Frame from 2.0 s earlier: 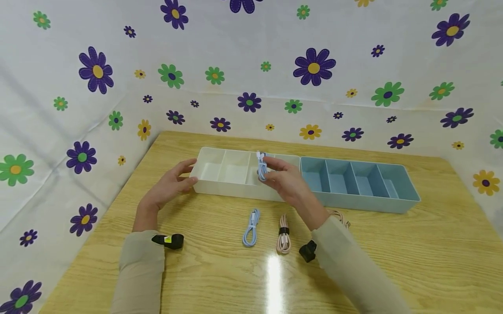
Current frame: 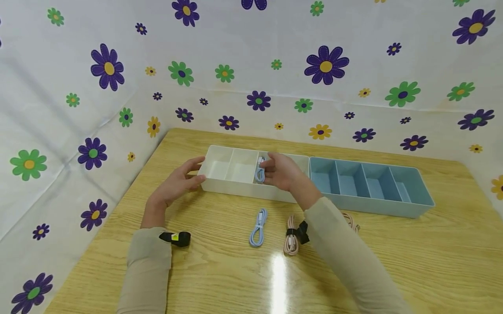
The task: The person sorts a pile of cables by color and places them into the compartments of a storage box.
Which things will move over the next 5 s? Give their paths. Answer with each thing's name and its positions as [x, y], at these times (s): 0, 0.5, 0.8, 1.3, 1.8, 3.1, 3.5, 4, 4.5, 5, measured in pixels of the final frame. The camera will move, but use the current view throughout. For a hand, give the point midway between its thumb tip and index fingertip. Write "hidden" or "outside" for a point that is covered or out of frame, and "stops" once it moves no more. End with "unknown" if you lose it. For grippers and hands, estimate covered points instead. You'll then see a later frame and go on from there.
right hand: [255, 160] [254, 161] [253, 161] [259, 153] [261, 152] [276, 159] [279, 166] [284, 180] [281, 187] [279, 191]

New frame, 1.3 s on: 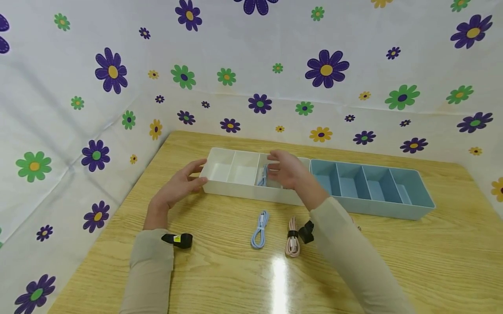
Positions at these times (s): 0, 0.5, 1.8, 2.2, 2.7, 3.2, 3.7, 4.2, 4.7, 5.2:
right hand: [260, 155] [263, 154] [277, 161] [280, 168] [285, 182] [282, 189] [280, 193] [279, 194] [272, 197] [253, 207]

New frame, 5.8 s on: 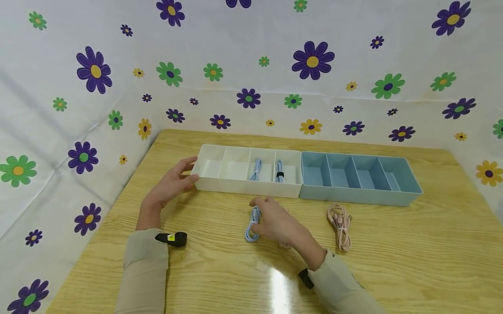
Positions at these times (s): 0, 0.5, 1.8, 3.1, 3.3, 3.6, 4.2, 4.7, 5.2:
light blue coiled cable: [252, 224] [251, 226] [255, 225] [254, 222] [252, 219] [250, 216] [248, 203] [244, 196] [243, 184]
right hand: [243, 212] [242, 214] [240, 213] [239, 213] [239, 209] [239, 205] [235, 196] [233, 188] [234, 176]

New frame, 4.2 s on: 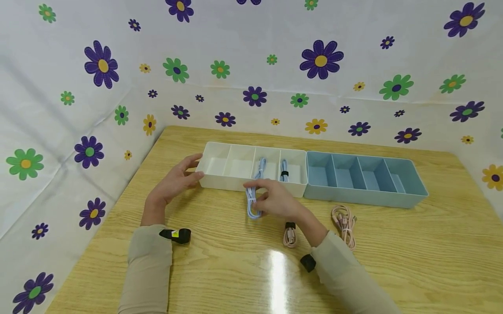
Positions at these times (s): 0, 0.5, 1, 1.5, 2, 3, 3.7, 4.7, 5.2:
light blue coiled cable: [252, 201] [248, 194] [248, 182] [249, 174] [244, 169] [241, 156] [233, 157] [230, 164] [232, 165]
right hand: [240, 194] [238, 186] [239, 174] [241, 167] [237, 163] [234, 151] [226, 153] [224, 150] [228, 146]

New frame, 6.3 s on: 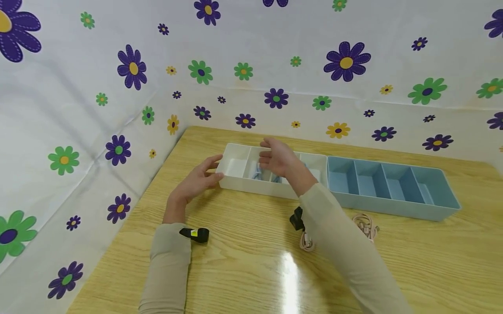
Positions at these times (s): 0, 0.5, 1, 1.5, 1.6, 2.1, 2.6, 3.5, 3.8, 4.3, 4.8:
right hand: [254, 143] [258, 142] [261, 144] [251, 146] [249, 149] [252, 161] [269, 169] [295, 178] [303, 185] [308, 189] [317, 193]

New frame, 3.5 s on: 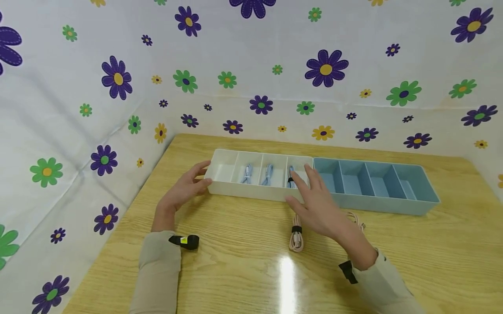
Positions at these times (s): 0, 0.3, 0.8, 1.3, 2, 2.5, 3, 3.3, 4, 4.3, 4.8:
right hand: [280, 182] [288, 189] [293, 193] [302, 196] [314, 195] [320, 196] [315, 201] [300, 208] [280, 225] [278, 230] [275, 230]

